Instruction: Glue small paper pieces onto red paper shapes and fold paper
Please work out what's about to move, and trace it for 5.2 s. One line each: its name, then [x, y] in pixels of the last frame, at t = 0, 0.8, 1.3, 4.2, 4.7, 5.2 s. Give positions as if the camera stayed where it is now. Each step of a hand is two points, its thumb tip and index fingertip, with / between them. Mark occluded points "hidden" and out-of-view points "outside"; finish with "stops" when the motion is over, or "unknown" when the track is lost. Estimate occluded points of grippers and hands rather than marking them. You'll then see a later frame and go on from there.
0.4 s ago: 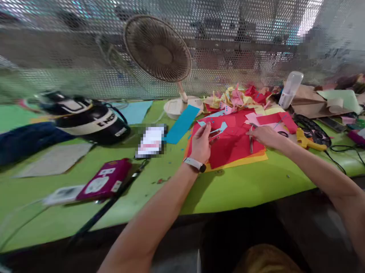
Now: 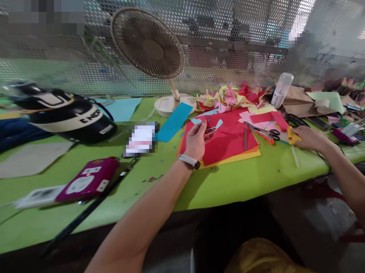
yellow hot glue gun: [293, 136] [297, 122] [236, 126] [236, 130] [242, 129] [279, 130]
left hand: [207, 121]/[205, 124] [210, 122]/[209, 123] [209, 122]/[209, 123] [214, 123]/[215, 124] [207, 120]/[208, 121] [204, 119]/[203, 121]
right hand: [294, 140]/[289, 134] [289, 128]/[291, 127] [227, 131]/[231, 132] [228, 137]/[229, 135] [237, 131]/[244, 132] [278, 138]/[277, 123]

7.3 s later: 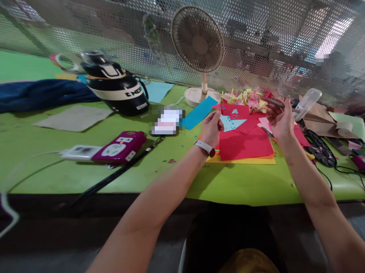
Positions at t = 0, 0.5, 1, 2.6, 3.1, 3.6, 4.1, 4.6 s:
metal tweezers: [275, 102] [253, 116] [250, 122] hidden hidden hidden [255, 119] [254, 120]
red paper shape with blue dots: [229, 111] [226, 106] [226, 111] [229, 113] [230, 114] [224, 114] [227, 118] [228, 119]
left hand: [222, 107]/[220, 114] [219, 106]/[216, 112] [220, 109]/[218, 113] [223, 111]/[220, 117] [223, 111]/[220, 118] [221, 112]/[218, 115] [228, 116]/[225, 120] [228, 118]/[228, 121]
right hand: [288, 96]/[273, 100] [251, 109]/[247, 114] [243, 121]/[241, 124] unknown

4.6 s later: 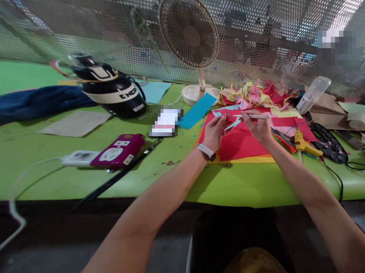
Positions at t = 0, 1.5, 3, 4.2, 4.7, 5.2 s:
left hand: [227, 114]/[227, 118] [228, 114]/[226, 118] [228, 114]/[228, 117] [233, 120]/[229, 111] [232, 119]/[228, 116] [233, 118]/[228, 114]
right hand: [242, 113]/[240, 116] [243, 111]/[245, 113] [245, 109]/[246, 111] [239, 119]/[240, 113] [239, 120]/[239, 113] [240, 117]/[240, 112]

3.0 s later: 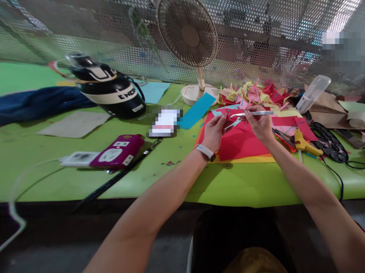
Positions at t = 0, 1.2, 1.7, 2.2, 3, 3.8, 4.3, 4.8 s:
metal tweezers: [254, 114] [248, 122] [248, 122] [250, 120] [247, 126] [258, 117] [255, 116] [254, 135]
red paper shape with blue dots: [227, 115] [232, 113] [231, 113] [231, 112] [228, 115] [239, 108] [225, 118] [215, 114]
left hand: [227, 114]/[227, 117] [233, 119]/[229, 110] [232, 119]/[228, 116] [232, 118]/[227, 114] [233, 117]/[232, 117] [235, 120]/[234, 117] [235, 117]/[237, 121] [232, 115]/[232, 117]
right hand: [245, 109]/[246, 111] [239, 118]/[240, 113] [238, 120]/[238, 113] [240, 117]/[240, 111] [238, 119]/[236, 115] [250, 110]/[249, 105] [246, 113]/[244, 106] [257, 139]/[247, 136]

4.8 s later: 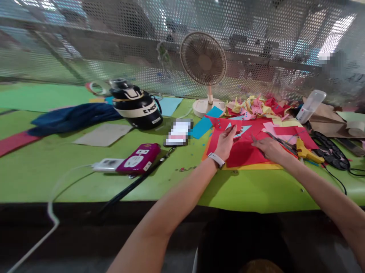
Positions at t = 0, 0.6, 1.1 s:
metal tweezers: [258, 143] [257, 153] [257, 153]
red paper shape with blue dots: [223, 125] [231, 129] [233, 129]
left hand: [238, 126]/[238, 127] [244, 132]/[241, 132] [245, 133]/[243, 134]
right hand: [261, 147]/[251, 145] [309, 159]/[305, 150] [307, 155]/[307, 148]

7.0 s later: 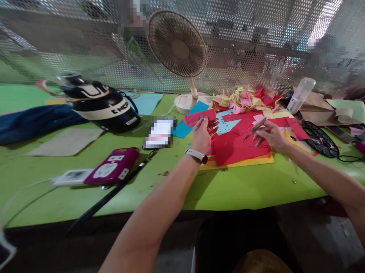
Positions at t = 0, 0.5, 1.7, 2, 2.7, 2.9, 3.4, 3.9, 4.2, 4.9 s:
metal tweezers: [255, 129] [250, 129] [244, 123] [242, 124] [242, 123] [242, 123] [243, 123] [239, 123] [234, 122] [234, 123]
right hand: [256, 133]/[254, 131] [242, 130]/[247, 133] [235, 122]/[235, 123] [233, 123]/[232, 125] [233, 123]/[233, 125] [233, 122]/[233, 125] [234, 120]/[235, 124] [228, 121]/[228, 125] [224, 124]/[224, 126] [224, 124]/[225, 127]

